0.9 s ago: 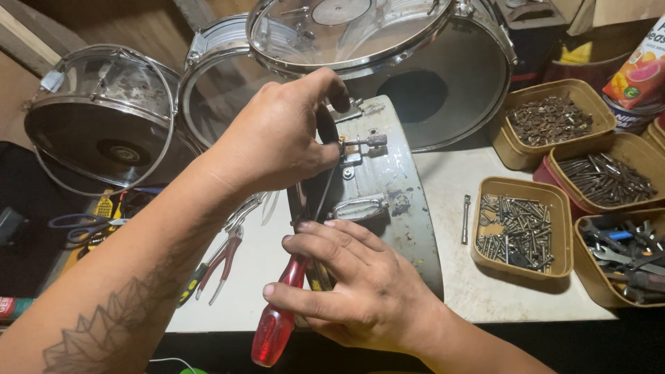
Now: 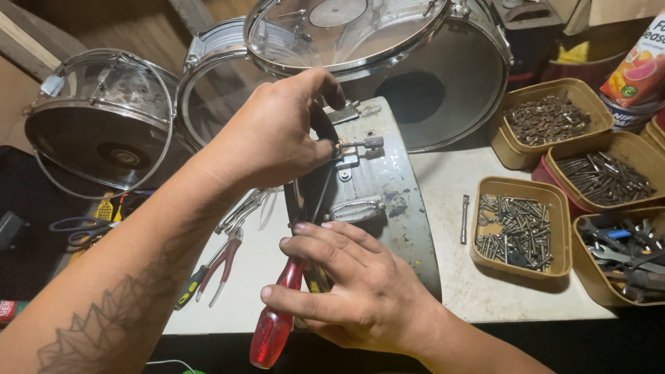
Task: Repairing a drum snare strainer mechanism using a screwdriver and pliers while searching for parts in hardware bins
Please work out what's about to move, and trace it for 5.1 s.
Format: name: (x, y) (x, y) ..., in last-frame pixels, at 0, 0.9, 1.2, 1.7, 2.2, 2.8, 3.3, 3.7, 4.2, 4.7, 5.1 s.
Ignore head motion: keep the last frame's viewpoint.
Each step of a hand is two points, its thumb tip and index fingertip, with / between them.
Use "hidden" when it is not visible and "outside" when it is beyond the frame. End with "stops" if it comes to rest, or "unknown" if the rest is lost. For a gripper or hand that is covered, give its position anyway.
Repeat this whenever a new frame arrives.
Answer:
left hand: (329, 145)/(337, 111) (323, 150)/(340, 116) (329, 155)/(345, 125) (327, 152)/(338, 109) (328, 151)/(339, 111) (328, 147)/(341, 107) (326, 152)/(343, 98) (328, 151)/(341, 101) (322, 145)/(340, 99) (328, 154)/(344, 113) (322, 156)/(345, 116)
right hand: (285, 316)/(268, 294) (285, 313)/(270, 294) (287, 312)/(268, 293) (288, 313)/(268, 292) (288, 311)/(267, 293) (291, 310)/(268, 294) (292, 311)/(269, 295) (294, 310)/(268, 293) stops

